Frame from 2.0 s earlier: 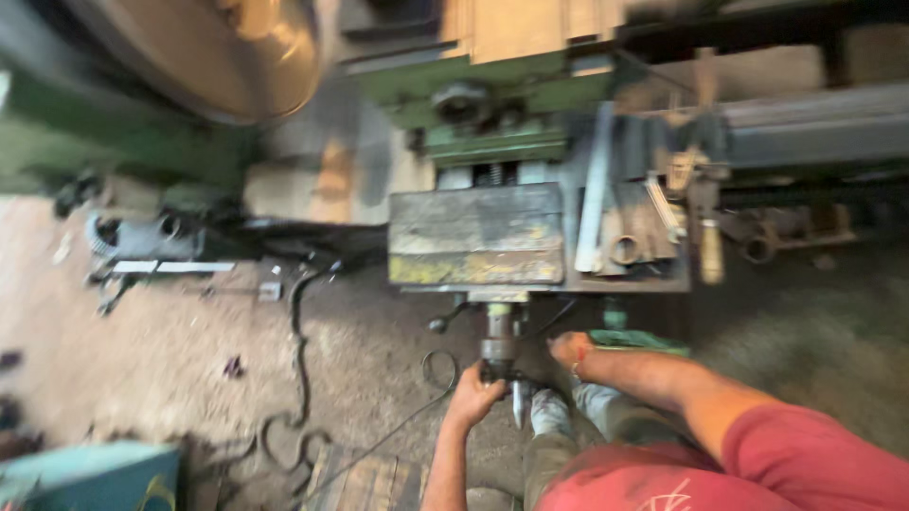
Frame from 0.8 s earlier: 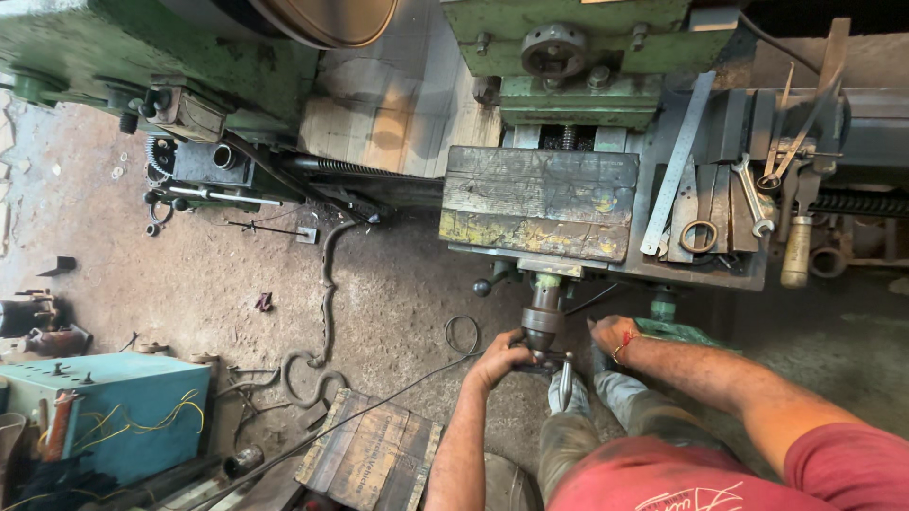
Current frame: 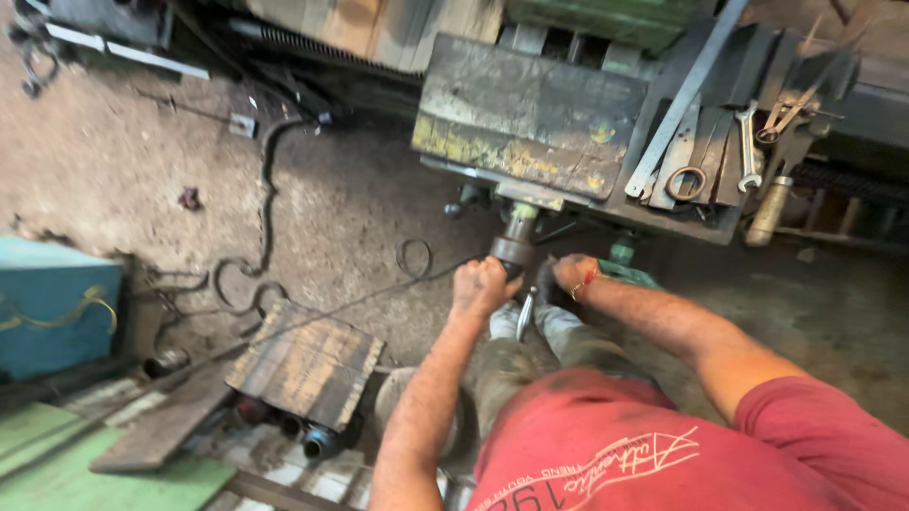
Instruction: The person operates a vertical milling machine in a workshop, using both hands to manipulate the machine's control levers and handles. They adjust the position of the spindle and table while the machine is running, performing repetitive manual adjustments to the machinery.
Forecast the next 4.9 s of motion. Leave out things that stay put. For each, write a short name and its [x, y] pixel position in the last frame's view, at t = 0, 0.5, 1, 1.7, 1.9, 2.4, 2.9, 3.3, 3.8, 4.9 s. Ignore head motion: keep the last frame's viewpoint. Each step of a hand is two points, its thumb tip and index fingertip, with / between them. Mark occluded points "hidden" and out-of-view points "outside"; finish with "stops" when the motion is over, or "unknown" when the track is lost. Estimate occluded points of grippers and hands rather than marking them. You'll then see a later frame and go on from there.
steel ball crank handle: [520, 292] [525, 301] [528, 304] [530, 301] [529, 297] [528, 298] [527, 296] [529, 305] [528, 298] [509, 311]
left hand: [520, 280]/[494, 274] [525, 285]/[497, 279] [523, 284]/[491, 278] [523, 277]/[489, 274] [523, 276]/[490, 274] [525, 274]/[493, 270] [522, 271]/[494, 265] [561, 332]/[501, 280] [545, 322]/[499, 270] [519, 330]/[489, 265]
right hand: [560, 270]/[561, 272] [564, 272]/[556, 260] [559, 271]/[557, 264] [557, 266]/[549, 254] [556, 267]/[552, 259] [556, 266]/[556, 261] [558, 266]/[562, 270] [545, 265]/[557, 271] [574, 282]/[579, 266] [571, 285]/[578, 272]

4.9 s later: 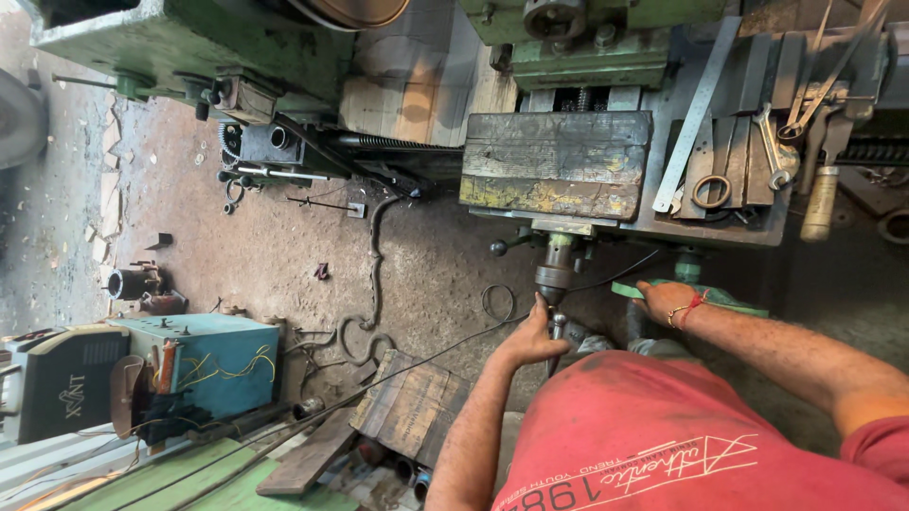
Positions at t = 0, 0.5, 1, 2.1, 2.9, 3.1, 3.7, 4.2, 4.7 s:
steel ball crank handle: [557, 329] [546, 324] [545, 318] [536, 312] [536, 309] [536, 309] [553, 311] stops
left hand: [566, 346]/[533, 289] [552, 346]/[545, 291] [547, 326]/[549, 313] [531, 330]/[541, 317] [528, 326]/[541, 309] [525, 323]/[537, 308] [540, 308]/[537, 310] [548, 323]/[536, 309] [556, 327]/[537, 311]

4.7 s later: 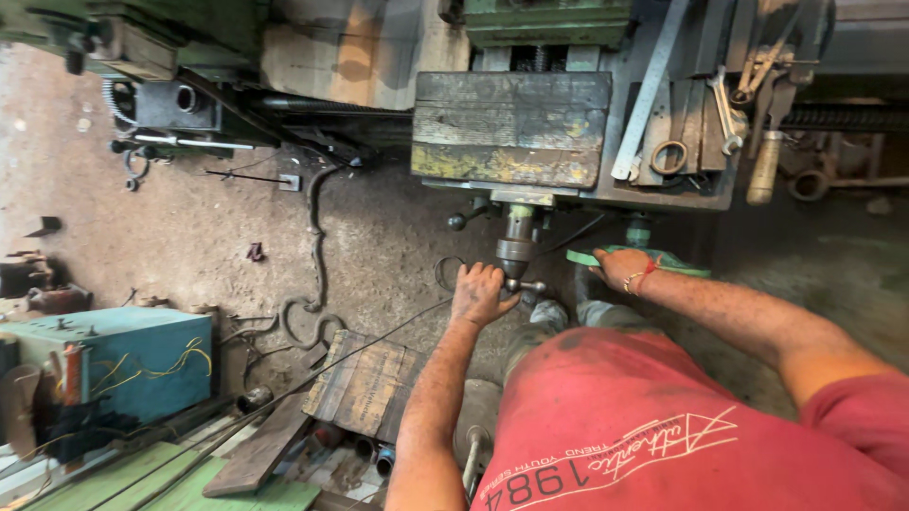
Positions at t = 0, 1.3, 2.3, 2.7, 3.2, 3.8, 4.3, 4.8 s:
steel ball crank handle: [516, 287] [515, 286] [518, 286] [490, 287] [512, 277] [511, 277] [513, 279] [512, 285]
left hand: [517, 298]/[497, 284] [506, 293]/[499, 280] [497, 286]/[503, 265] [554, 282]/[490, 262] [539, 290]/[500, 270] [535, 290]/[502, 273] [531, 289]/[501, 274] [526, 289]/[500, 275]

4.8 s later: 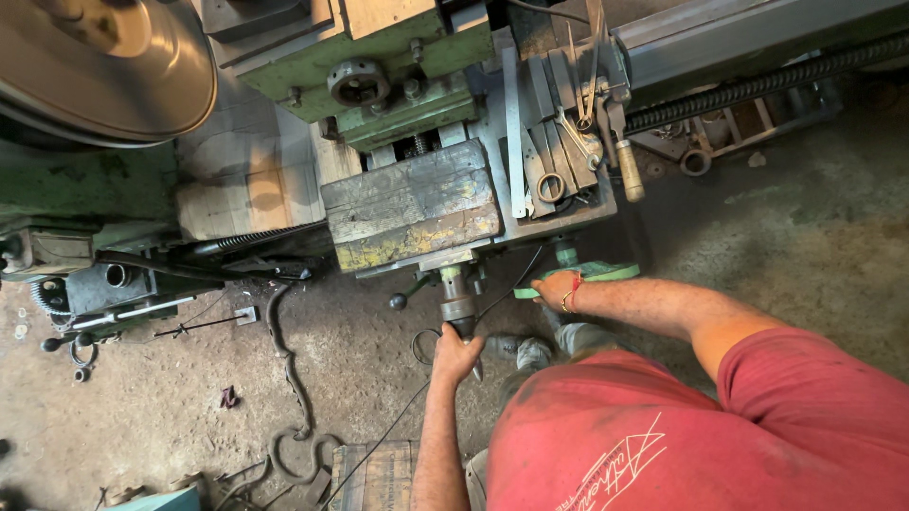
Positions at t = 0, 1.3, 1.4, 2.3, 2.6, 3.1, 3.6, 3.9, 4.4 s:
steel ball crank handle: [467, 338] [475, 342] [475, 342] [481, 342] [483, 342] stops

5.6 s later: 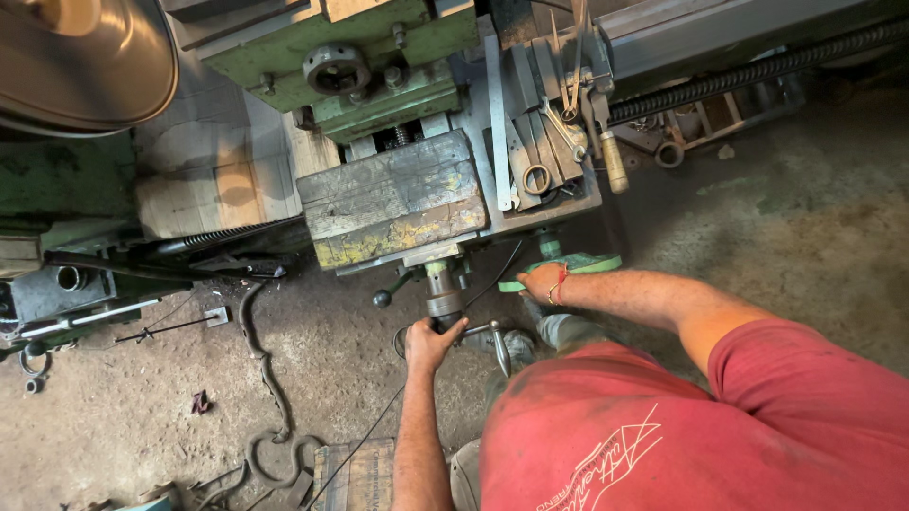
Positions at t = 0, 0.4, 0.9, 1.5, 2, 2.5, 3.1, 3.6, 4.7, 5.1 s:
left hand: [465, 323]/[442, 330] [464, 322]/[440, 332] [465, 323]/[442, 329] [464, 320]/[443, 329] [463, 320]/[445, 328] [461, 318]/[444, 329] [461, 318]/[447, 328] [487, 321]/[429, 323] [508, 344]/[444, 316] [507, 346]/[444, 316]

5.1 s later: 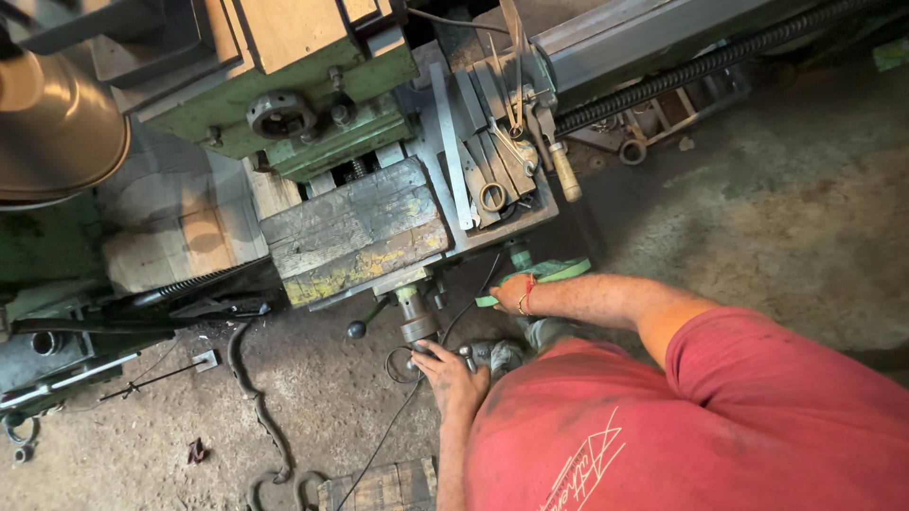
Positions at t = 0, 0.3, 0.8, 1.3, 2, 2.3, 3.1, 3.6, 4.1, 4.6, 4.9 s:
steel ball crank handle: [446, 356] [446, 356] [448, 358] [449, 360] [446, 364] [444, 364] [434, 366] [430, 370] stops
left hand: [484, 365]/[418, 342] [481, 368]/[418, 341] [475, 370]/[414, 340] [470, 374]/[409, 340] [465, 379]/[408, 340] [462, 382]/[405, 339] [447, 375]/[434, 365] [443, 379]/[436, 369] [441, 384]/[436, 370] stops

